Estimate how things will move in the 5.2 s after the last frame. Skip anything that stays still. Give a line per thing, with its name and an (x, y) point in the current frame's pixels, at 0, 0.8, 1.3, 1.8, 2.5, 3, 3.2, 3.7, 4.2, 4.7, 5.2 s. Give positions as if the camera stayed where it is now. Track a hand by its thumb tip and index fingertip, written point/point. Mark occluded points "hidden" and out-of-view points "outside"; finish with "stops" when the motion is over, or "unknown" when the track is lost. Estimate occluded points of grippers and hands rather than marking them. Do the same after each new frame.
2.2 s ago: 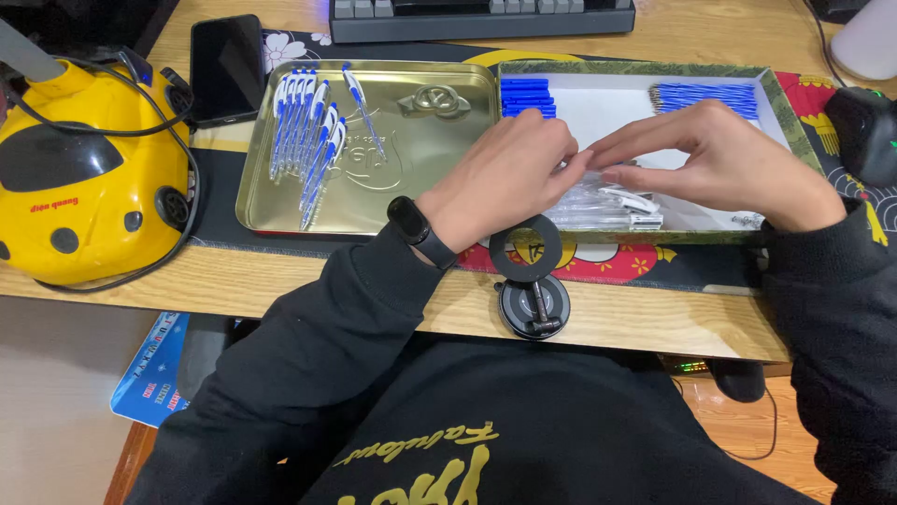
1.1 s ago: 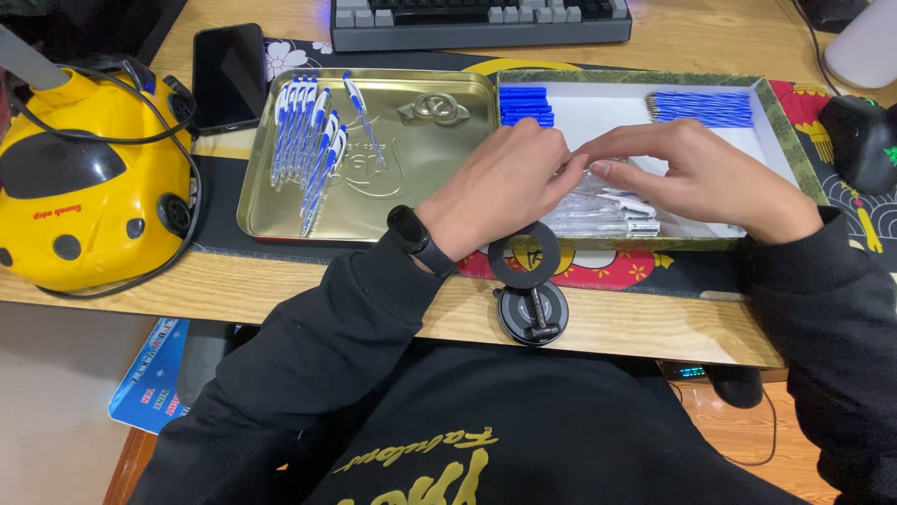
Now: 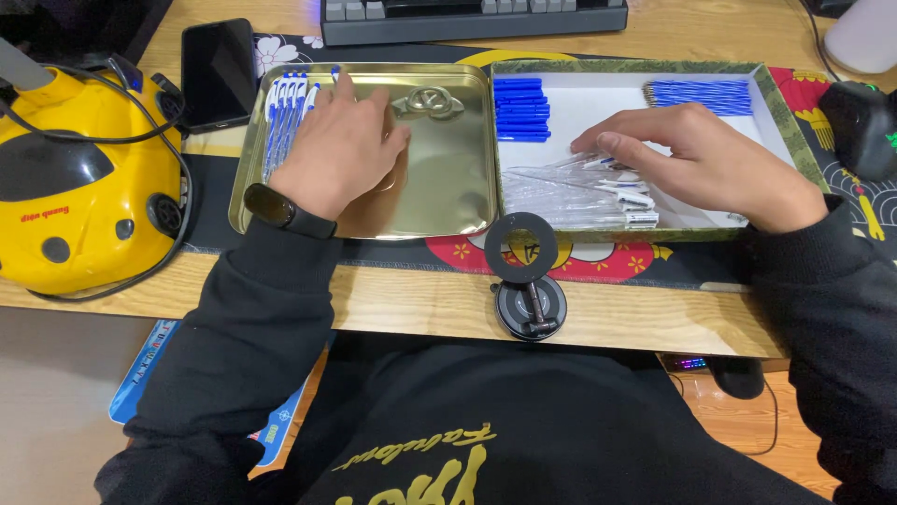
clear pen with white clip (barrel): (385, 115) (427, 121) (531, 102) (536, 124) (531, 89) (536, 96) (532, 96) (524, 85) (519, 91) (520, 92) (544, 99)
left hand: (401, 126)/(380, 116) (397, 125)/(433, 100) (526, 114)/(534, 89) (533, 137)/(541, 108) (526, 110)/(547, 82) (512, 127)/(546, 83) (507, 125)/(545, 76) (520, 107)/(534, 75) (515, 112)/(535, 87) (522, 106)/(531, 94) (529, 121)/(536, 111)
right hand: (602, 144)/(578, 154) (599, 148)/(575, 158) (566, 94)/(559, 71) (549, 137)/(552, 120) (555, 118)/(547, 145) (521, 146)/(542, 166) (518, 150)/(527, 157) (527, 126)/(563, 159) (521, 150)/(561, 177) (532, 127)/(565, 165) (573, 96)/(620, 145)

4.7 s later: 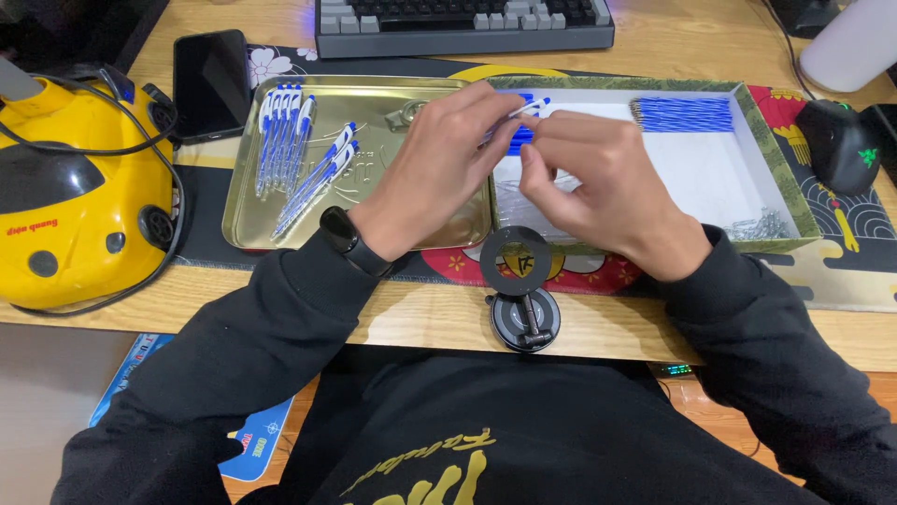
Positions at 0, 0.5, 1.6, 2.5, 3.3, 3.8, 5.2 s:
clear pen with white clip (barrel): (516, 114) (537, 121) (544, 133) hidden hidden hidden hidden
blue pen plunger: hidden hidden (577, 125) (539, 161) (508, 158) hidden hidden
left hand: (515, 124)/(524, 112) (522, 138)/(529, 129) (535, 150)/(569, 104) (515, 123)/(552, 81) (509, 123)/(548, 86) (499, 125)/(545, 86) (505, 124)/(542, 90)
right hand: (526, 145)/(558, 182) (565, 116)/(611, 164) (585, 100)/(616, 160) (562, 165)/(555, 158) (525, 164)/(537, 160) (519, 156)/(532, 154) (523, 148)/(517, 150)

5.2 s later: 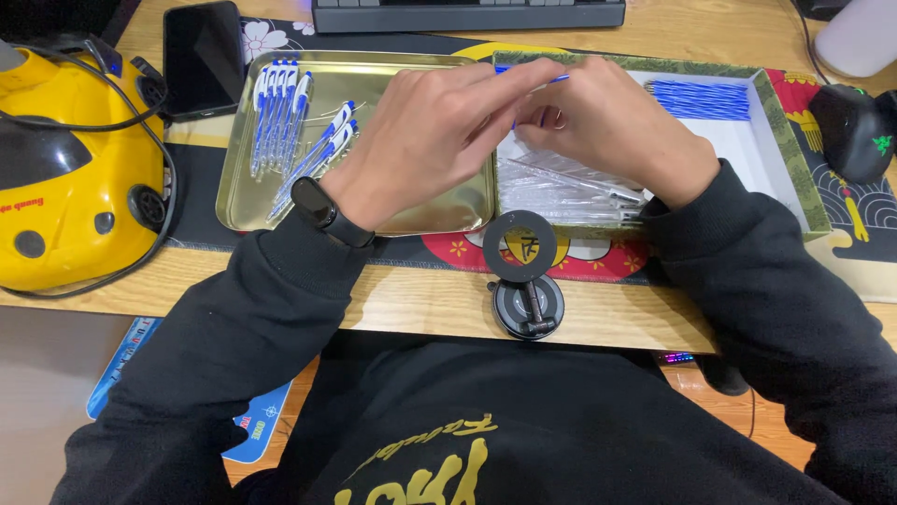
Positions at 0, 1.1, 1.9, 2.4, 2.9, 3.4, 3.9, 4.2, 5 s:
thin blue ink refill: (559, 79) hidden (601, 102) (669, 59) (693, 118) (701, 128) (683, 127) (683, 112) hidden
left hand: (515, 102)/(555, 65) (515, 124)/(545, 115) (521, 122)/(561, 99) (522, 116)/(550, 103) (522, 117)/(550, 99) (522, 114)/(551, 96) (524, 116)/(555, 98) (526, 119)/(554, 101) (546, 139)/(534, 102)
right hand: (530, 130)/(523, 131) (553, 119)/(569, 149) (593, 121)/(595, 132) (720, 56)/(716, 73) (735, 112)/(740, 106) (741, 129)/(747, 126) (693, 137)/(693, 141) (704, 114)/(696, 120) (541, 138)/(541, 141)

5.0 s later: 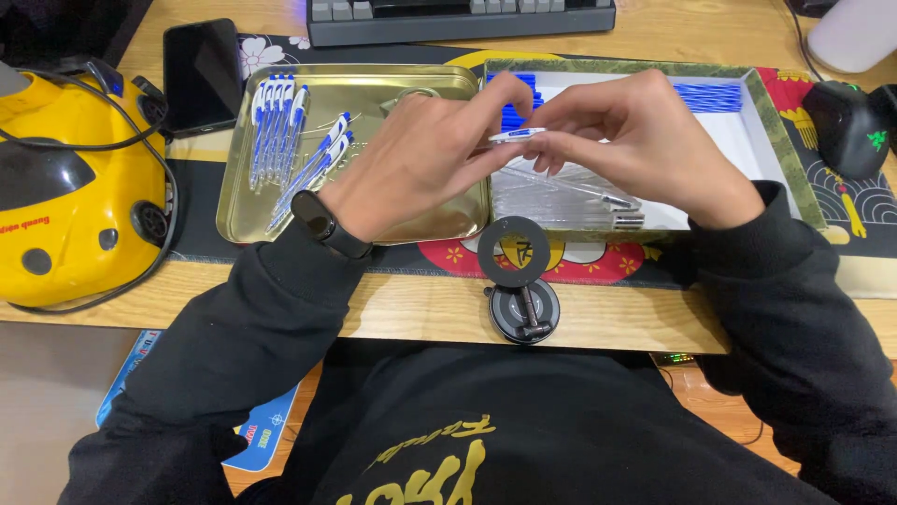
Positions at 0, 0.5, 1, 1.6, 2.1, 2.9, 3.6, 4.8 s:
clear pen with white clip (barrel): (507, 136) (516, 139) (501, 120) (472, 90) (535, 123) (535, 128) (552, 153) hidden
left hand: (533, 146)/(520, 111) (500, 100)/(501, 125) (505, 97)/(507, 120) (518, 92)/(504, 128) (536, 127)/(531, 114) (543, 138)/(542, 118) (533, 131)/(554, 71) (544, 178)/(503, 187)
right hand: (528, 145)/(529, 148) (525, 159)/(520, 143) (532, 153)/(533, 137) (532, 158)/(526, 144) (737, 141)/(717, 132) (701, 148)/(683, 145) (614, 157)/(598, 145) (586, 153)/(563, 151)

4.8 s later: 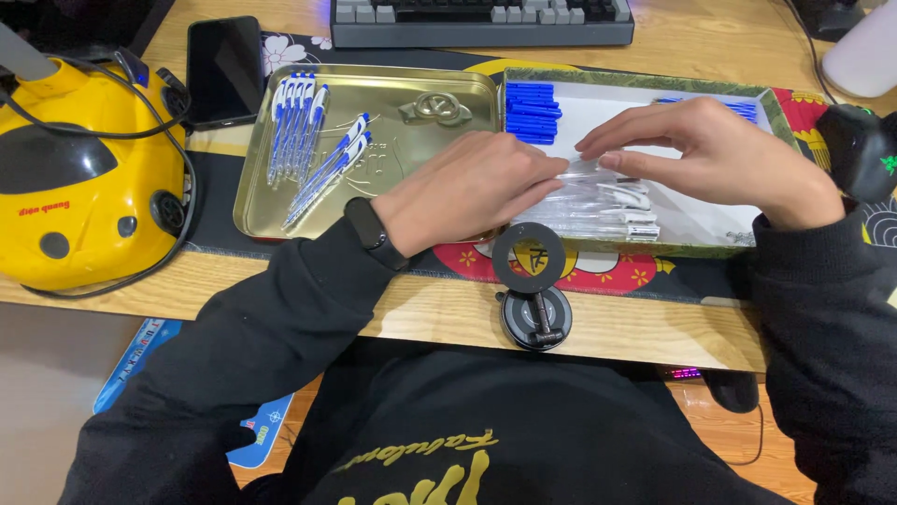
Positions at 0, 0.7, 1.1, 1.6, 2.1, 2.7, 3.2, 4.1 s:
left hand: (564, 187)/(522, 194) (572, 188)/(535, 191) (562, 173)/(544, 174) (558, 176)/(516, 190) (563, 174)/(518, 191) (562, 175)/(518, 191) (523, 101)/(508, 119) (426, 231)/(436, 210)
right hand: (607, 164)/(583, 161) (590, 166)/(580, 163) (588, 172)/(575, 165) (602, 152)/(584, 148) (596, 137)/(572, 129) (594, 136)/(569, 126) (599, 132)/(575, 140) (586, 152)/(568, 160)

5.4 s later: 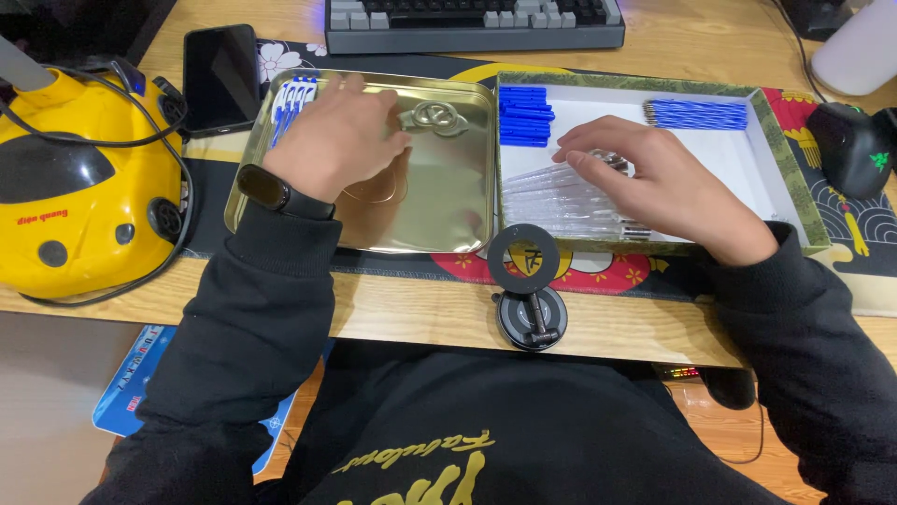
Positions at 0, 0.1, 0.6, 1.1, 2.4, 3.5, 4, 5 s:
blue and white retractable pen: hidden hidden hidden hidden hidden (449, 89) (517, 91) (528, 129)
left hand: (407, 134)/(392, 127) (393, 124)/(368, 109) (343, 130)/(368, 137) (336, 129)/(351, 120) (363, 135)/(385, 140) (470, 84)/(472, 81) (520, 105)/(548, 87) (533, 126)/(509, 168)
right hand: (572, 157)/(556, 165) (574, 156)/(557, 164) (572, 155)/(558, 163) (576, 152)/(558, 162) (573, 158)/(557, 164) (569, 146)/(547, 164) (544, 178)/(532, 197) (532, 193)/(529, 215)

